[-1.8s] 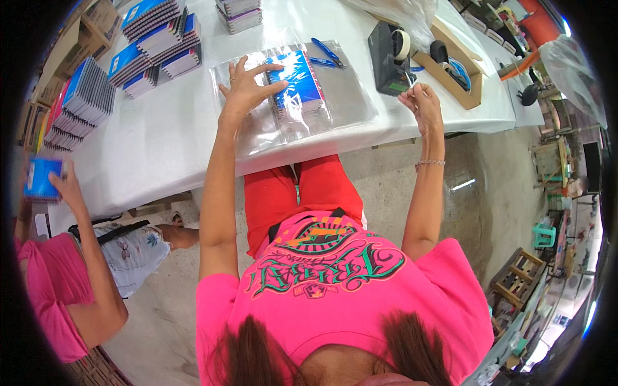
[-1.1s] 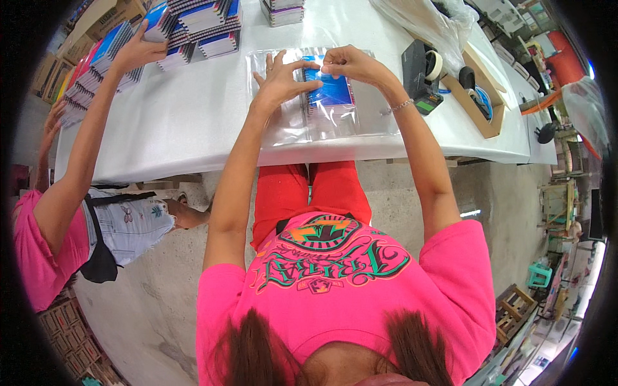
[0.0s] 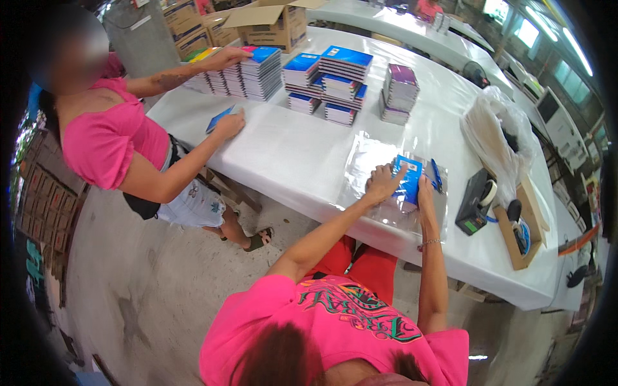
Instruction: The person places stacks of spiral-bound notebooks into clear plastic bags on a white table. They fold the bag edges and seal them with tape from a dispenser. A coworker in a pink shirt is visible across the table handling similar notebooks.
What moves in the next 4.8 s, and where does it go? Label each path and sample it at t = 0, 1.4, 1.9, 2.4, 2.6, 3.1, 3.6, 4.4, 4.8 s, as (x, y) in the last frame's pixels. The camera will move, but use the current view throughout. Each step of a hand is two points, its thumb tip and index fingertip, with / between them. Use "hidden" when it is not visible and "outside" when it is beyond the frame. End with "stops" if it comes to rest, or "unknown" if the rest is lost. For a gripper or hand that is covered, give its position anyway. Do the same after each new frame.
left hand: (405, 168)/(387, 165) (402, 178)/(403, 163) (404, 165)/(406, 152) (404, 159)/(407, 152) (404, 159)/(406, 155) (410, 162)/(405, 140) (408, 173)/(408, 161) (410, 162)/(411, 155) (406, 175)/(412, 166)
right hand: (421, 175)/(420, 173) (411, 182)/(419, 168) (415, 168)/(422, 158) (418, 164)/(412, 154) (417, 167)/(412, 156) (415, 176)/(423, 153) (417, 174)/(420, 164) (417, 170)/(418, 158) (415, 179)/(417, 163)

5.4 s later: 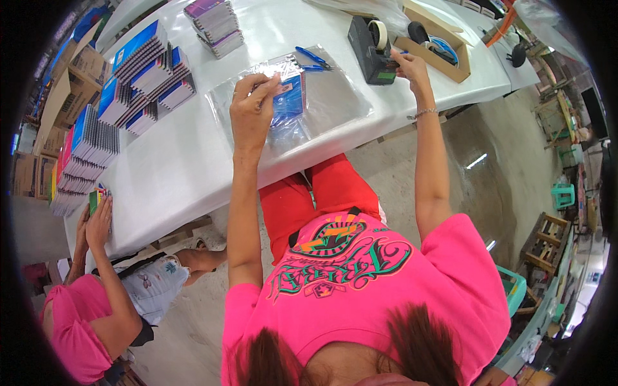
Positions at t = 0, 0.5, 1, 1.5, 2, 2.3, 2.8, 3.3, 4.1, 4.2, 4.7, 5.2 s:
plastic-wrapped stack of spiral notebooks: (286, 96) (286, 93) (284, 97) (278, 98) (283, 97) (274, 65) (289, 88) (294, 94) (296, 96) (295, 96) (289, 92) (289, 94)
left hand: (276, 89)/(278, 77) (274, 89)/(273, 88) (272, 93)/(274, 89) (274, 95)/(273, 63) (303, 89)/(284, 46) (263, 64)/(226, 36) (292, 108)/(253, 71) (258, 41)/(250, 28) (290, 76)/(279, 69) (287, 74)/(277, 68) (274, 110)/(246, 93) (282, 93)/(277, 82)
right hand: (391, 50)/(390, 59) (398, 74)/(398, 81) (297, 72)/(299, 82) (281, 79)/(290, 90) (279, 132)/(286, 138) (294, 85)/(289, 66) (307, 98)/(294, 53) (280, 31)/(284, 22) (309, 77)/(304, 49) (304, 68)/(302, 61) (316, 102)/(325, 59) (295, 103)/(291, 79)

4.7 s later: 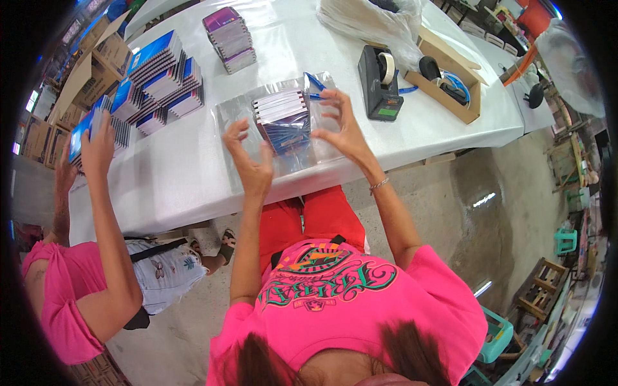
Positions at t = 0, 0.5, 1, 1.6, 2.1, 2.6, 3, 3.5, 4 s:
left hand: (268, 137)/(243, 118) (278, 121)/(274, 111) (276, 107)/(273, 98) (276, 101)/(278, 94) (278, 112)/(279, 101) (278, 119)/(280, 107) (282, 119)/(284, 108) (283, 118)/(284, 112) (279, 121)/(284, 115)
right hand: (310, 134)/(326, 90) (290, 133)/(289, 108) (290, 106)/(287, 93) (295, 100)/(286, 89) (293, 118)/(287, 102) (363, 86)/(367, 82) (399, 86)/(400, 94) (403, 122)/(403, 125) (294, 101)/(298, 113)

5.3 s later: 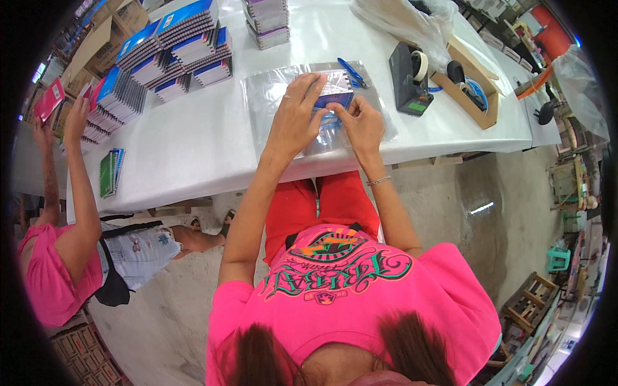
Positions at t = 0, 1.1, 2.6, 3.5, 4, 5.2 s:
plastic-wrapped stack of spiral notebooks: (331, 95) outside outside outside hidden hidden
stack of spiral notebooks with blue cover: (187, 22) (187, 22) (213, 18) (307, 108) (304, 103) (316, 98)
left hand: (324, 110)/(327, 79) (293, 128)/(281, 113) (219, 50)/(210, 53) (306, 127)/(277, 91) (304, 111)/(284, 91) (310, 95)/(297, 105)
right hand: (331, 109)/(353, 118) outside (251, 7)/(243, 12) (319, 130)/(320, 92) (315, 121)/(317, 82) (324, 98)/(321, 96)

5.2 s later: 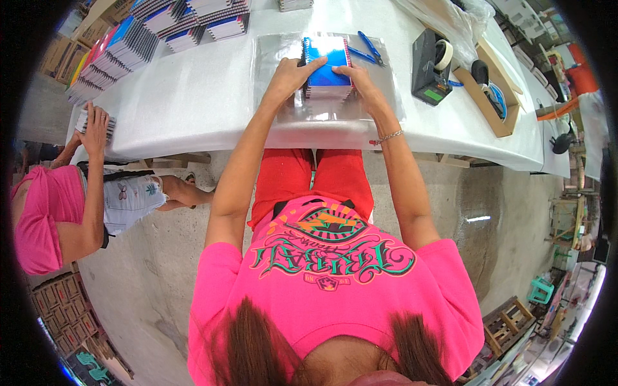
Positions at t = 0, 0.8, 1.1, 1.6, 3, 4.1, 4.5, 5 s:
left hand: (322, 62)/(307, 72) (283, 78)/(269, 67) (273, 65)/(257, 60) (274, 65)/(262, 67) (272, 68)/(257, 66) (270, 61)/(253, 51) (277, 61)/(263, 46) (278, 62)/(277, 43)
right hand: (336, 67)/(333, 66) (371, 78)/(376, 70) (368, 64)/(383, 59) (371, 73)/(376, 57) (362, 62)/(363, 42) (368, 47)/(390, 28) (365, 50)/(349, 31) (362, 41)/(370, 21)

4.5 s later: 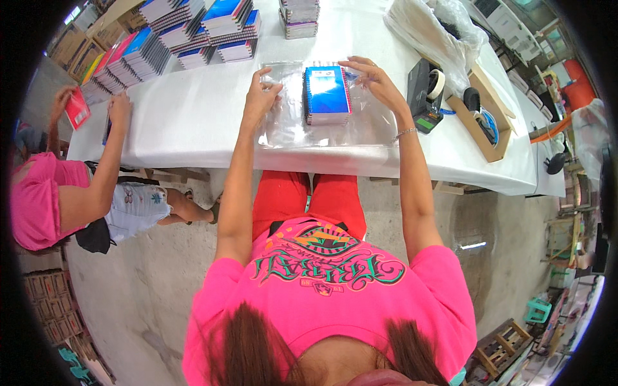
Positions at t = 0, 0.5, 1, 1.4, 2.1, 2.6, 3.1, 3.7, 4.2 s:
left hand: (281, 87)/(268, 71) (281, 88)/(281, 70) (280, 69)/(276, 64) (283, 90)/(271, 62) (286, 82)/(283, 87) (306, 69)/(302, 76) (318, 77)/(312, 81) (309, 100)/(313, 77) (328, 108)/(322, 73)
right hand: (363, 80)/(349, 61) (360, 71)/(369, 51) (362, 57)/(371, 48) (366, 90)/(387, 57) (370, 82)/(371, 88) (346, 74)/(347, 83) (327, 88)/(329, 88) (328, 83)/(331, 83) (331, 79)/(332, 80)

